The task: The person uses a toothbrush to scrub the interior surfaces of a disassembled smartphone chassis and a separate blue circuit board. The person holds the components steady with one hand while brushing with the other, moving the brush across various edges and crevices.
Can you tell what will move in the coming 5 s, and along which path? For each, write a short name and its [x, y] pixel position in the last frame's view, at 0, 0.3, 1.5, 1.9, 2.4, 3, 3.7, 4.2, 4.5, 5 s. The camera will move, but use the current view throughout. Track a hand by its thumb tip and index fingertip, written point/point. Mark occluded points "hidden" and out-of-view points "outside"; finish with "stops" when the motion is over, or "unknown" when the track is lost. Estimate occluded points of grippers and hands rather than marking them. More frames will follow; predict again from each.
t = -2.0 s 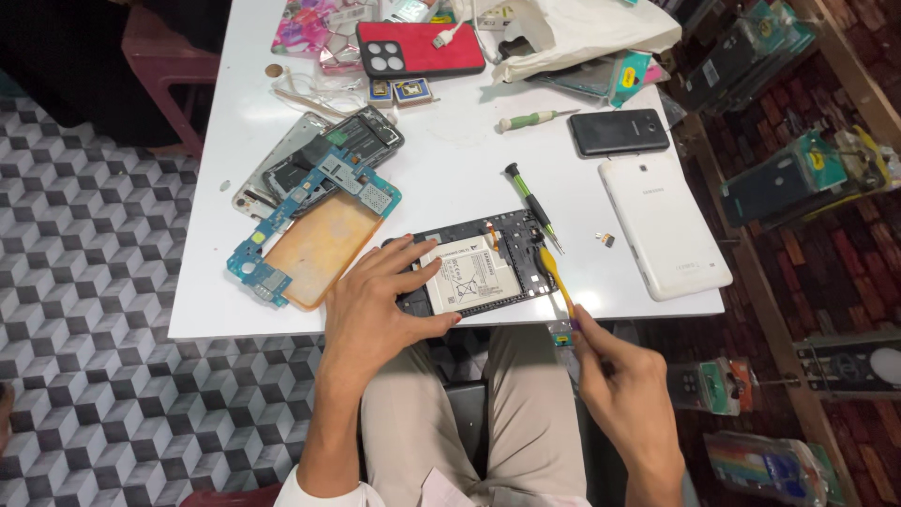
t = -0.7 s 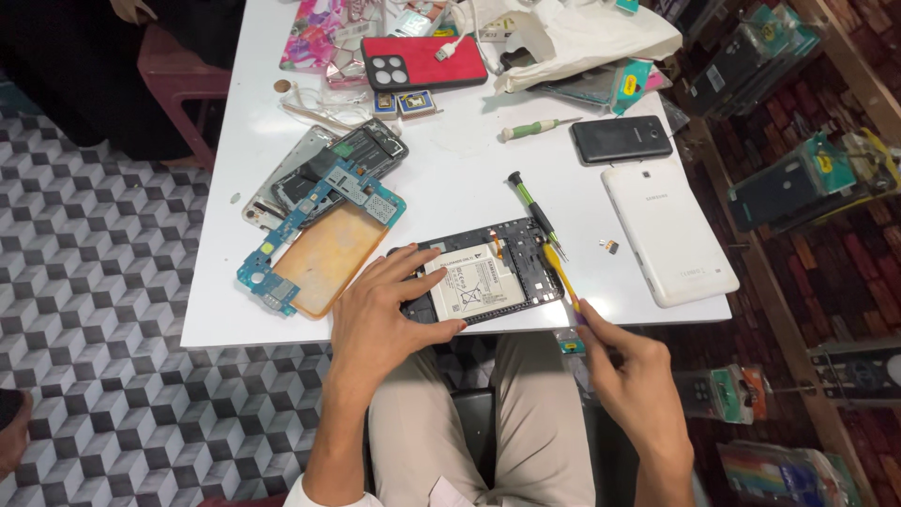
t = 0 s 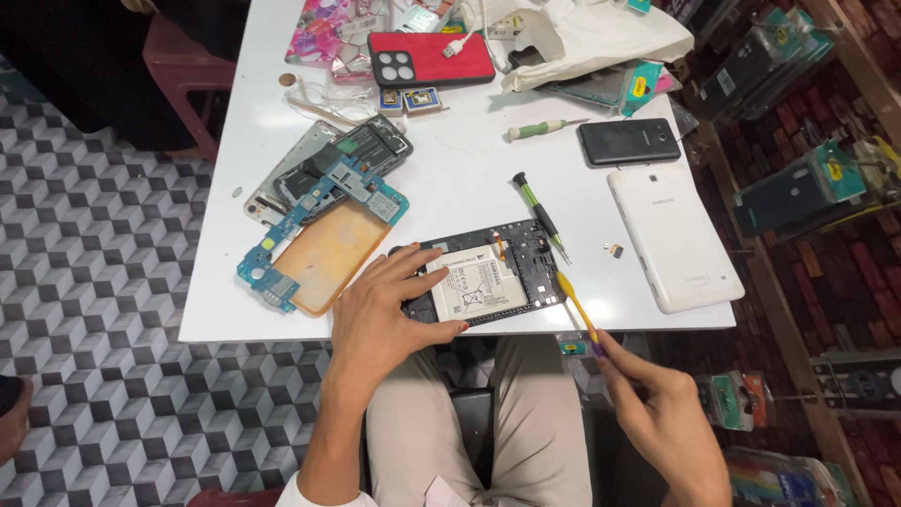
yellow and purple toothbrush: [594, 342] [571, 313] [543, 304] [567, 294] [583, 319] [560, 351] [557, 278] [560, 255] [468, 287] [445, 309]
left hand: [457, 326]/[445, 270] [456, 327]/[445, 270] [457, 324]/[444, 270] [460, 322]/[445, 270] [463, 323]/[446, 268] [456, 325]/[441, 270] [462, 321]/[444, 268] [460, 319]/[421, 253] [449, 327]/[361, 262] [444, 325]/[369, 269]
right hand: [602, 364]/[601, 330] [576, 344]/[578, 312] [553, 336]/[550, 300] [573, 323]/[575, 289] [596, 354]/[589, 313] [583, 380]/[579, 340] [565, 299]/[560, 264] [561, 284]/[561, 247] [484, 309]/[472, 274] [451, 308]/[437, 280]

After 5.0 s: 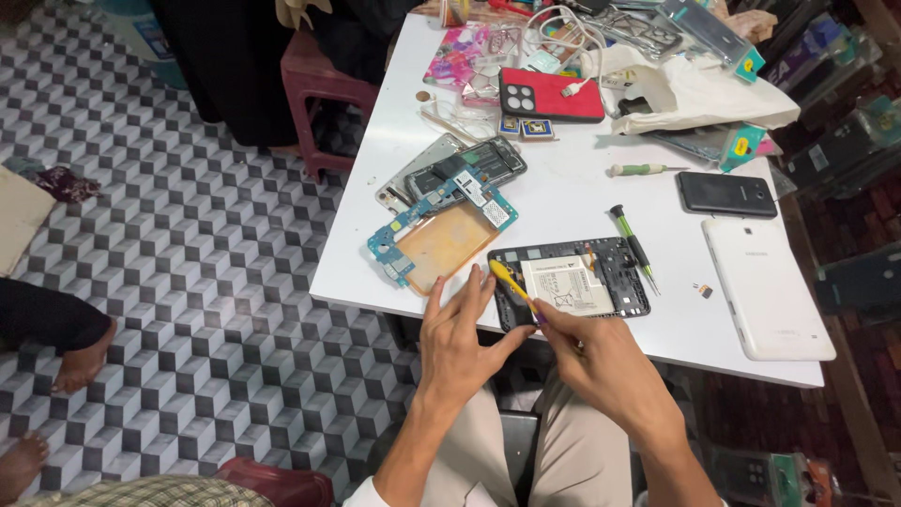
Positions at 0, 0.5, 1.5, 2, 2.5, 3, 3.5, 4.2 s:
yellow and purple toothbrush: [535, 313] [534, 304] [546, 318] [543, 303] [549, 299] [581, 292] [636, 286] [637, 299]
left hand: [526, 330]/[474, 264] [525, 330]/[477, 271] [527, 333]/[462, 259] [529, 336]/[502, 288] [525, 332]/[503, 297] stops
right hand: [542, 313]/[531, 286] [547, 334]/[542, 308] [574, 358]/[561, 328] [556, 332]/[553, 305] [562, 322]/[558, 299] [591, 311]/[586, 283] [634, 303]/[633, 275] [641, 326]/[639, 294]

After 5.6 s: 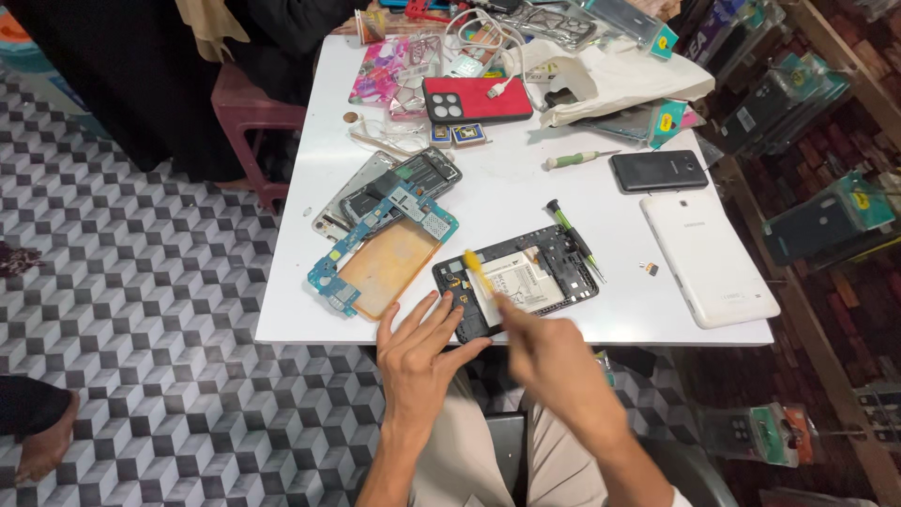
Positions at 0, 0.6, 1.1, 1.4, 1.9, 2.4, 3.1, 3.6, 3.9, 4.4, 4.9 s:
yellow and purple toothbrush: [500, 303] [499, 294] [528, 285] [502, 304] [586, 274] [620, 326] [496, 303] [525, 291] [526, 294] [606, 331] [609, 354]
right hand: [519, 331]/[504, 299] [518, 310]/[503, 282] [540, 300]/[533, 277] [528, 321]/[514, 289] [592, 301]/[588, 270] [625, 348]/[619, 317] [518, 320]/[501, 291] [538, 309]/[529, 287] [541, 312]/[529, 280] [610, 345]/[610, 320] [616, 371]/[610, 341]

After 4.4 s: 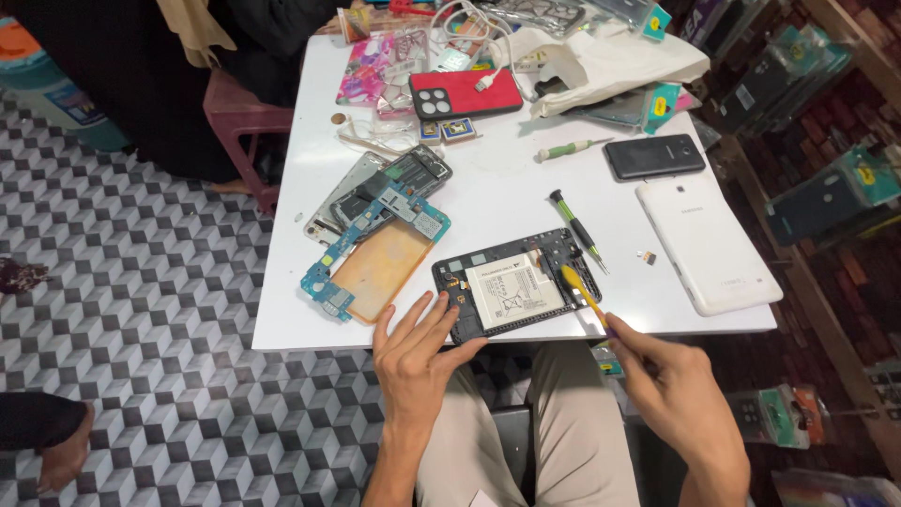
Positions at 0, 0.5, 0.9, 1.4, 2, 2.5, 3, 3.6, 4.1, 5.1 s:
yellow and purple toothbrush: [607, 325] [613, 348] [589, 302] [490, 322] [470, 331] [611, 320] [635, 324] [652, 233] [590, 202] [590, 202]
right hand: [611, 340]/[611, 313] [619, 366]/[612, 335] [593, 316]/[586, 290] [509, 343]/[504, 313] [496, 344]/[487, 312] [618, 346]/[618, 314] [622, 363]/[619, 328] [628, 252]/[638, 247] [698, 262]/[694, 241] [646, 255]/[644, 237]

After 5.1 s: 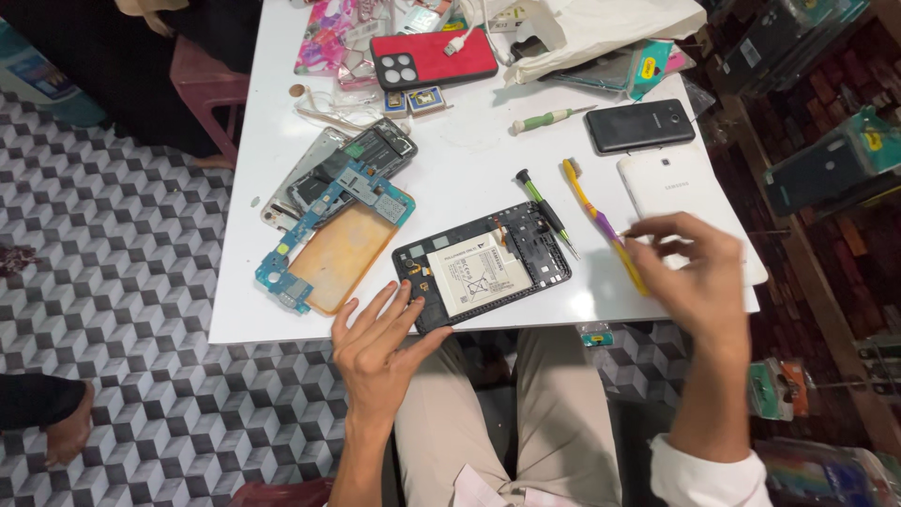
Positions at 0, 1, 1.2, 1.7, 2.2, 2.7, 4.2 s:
right hand: [629, 240]/[628, 220] [563, 239]/[552, 221] [555, 234]/[547, 215] [560, 238]/[557, 216] [561, 247]/[564, 219] [556, 244]/[554, 215] [595, 260]/[585, 242]

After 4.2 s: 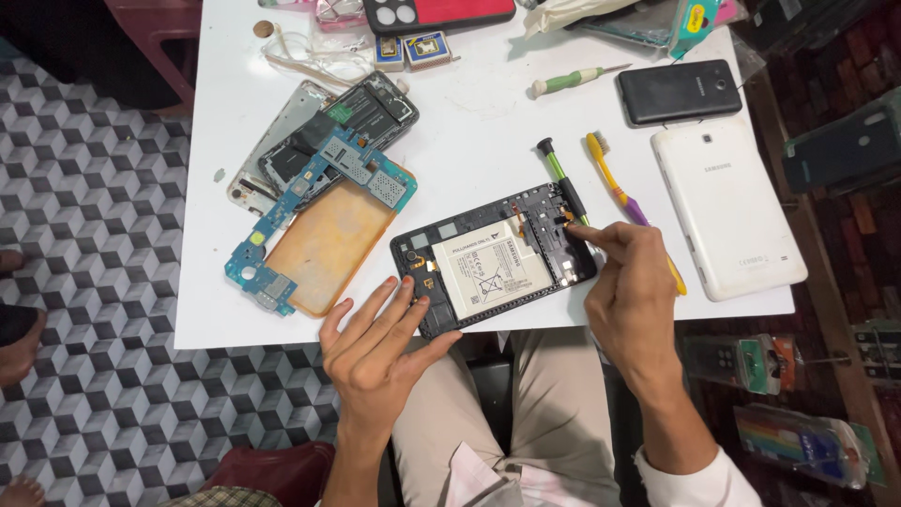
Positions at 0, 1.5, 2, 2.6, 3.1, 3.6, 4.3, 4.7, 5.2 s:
yellow and purple toothbrush: [633, 211] [633, 211] [633, 211] [633, 211] [633, 211] [633, 211] [608, 215] [686, 211] [562, 253]
black phone chassis with white battery: [491, 259] [493, 269] [494, 268] [495, 269] [488, 269] [485, 281] stops
blue circuit board: [306, 184] [306, 184] [306, 184] [306, 184] [306, 184] [306, 184] [333, 161] [413, 139] [371, 205]
tiny black and copper phone component: [565, 218] [567, 222] [568, 221] [569, 224] [558, 226] [554, 234] [554, 234] [554, 234] hidden
left hand: [450, 329]/[420, 304] [450, 331]/[421, 302] [449, 330]/[420, 301] [450, 330]/[421, 301] [452, 330]/[423, 301] [273, 297]/[208, 272] [241, 240]/[247, 237] [343, 222]/[355, 220] [288, 299]/[299, 285]
right hand: [622, 255]/[615, 236] [596, 258]/[583, 226] [596, 257]/[585, 227] [604, 262]/[602, 231] [601, 253]/[608, 222] [600, 251]/[622, 220] [609, 252]/[617, 224] [678, 231]/[689, 195] [536, 256]/[557, 250]

